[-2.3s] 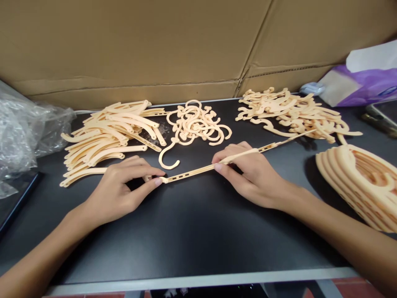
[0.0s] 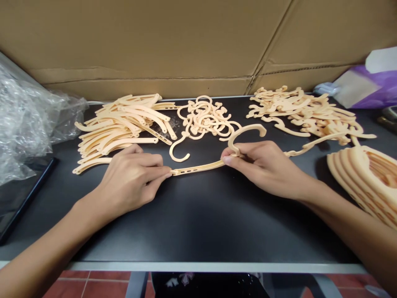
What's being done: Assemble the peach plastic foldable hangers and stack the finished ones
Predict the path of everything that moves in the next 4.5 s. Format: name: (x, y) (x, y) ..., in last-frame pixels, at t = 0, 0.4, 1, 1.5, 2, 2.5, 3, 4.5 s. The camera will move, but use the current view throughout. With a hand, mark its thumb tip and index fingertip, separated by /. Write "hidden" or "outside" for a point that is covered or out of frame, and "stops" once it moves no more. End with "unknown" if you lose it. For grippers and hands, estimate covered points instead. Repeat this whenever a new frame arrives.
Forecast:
peach plastic foldable hanger: (233, 156) (233, 156) (234, 152) (239, 150) (236, 139) (211, 107) (205, 122) (208, 136)
left hand: (168, 171)/(169, 177) (166, 170)/(166, 180) (168, 172)/(167, 176) (173, 171)/(172, 167) (165, 162)/(164, 162) (149, 148)/(147, 146) (155, 152)/(155, 145) (183, 195)/(189, 175)
right hand: (225, 157)/(237, 170) (223, 157)/(227, 168) (223, 155)/(227, 164) (228, 153)/(229, 162) (230, 153)/(231, 151) (247, 136)/(249, 136) (241, 142)/(242, 149) (234, 165)/(230, 158)

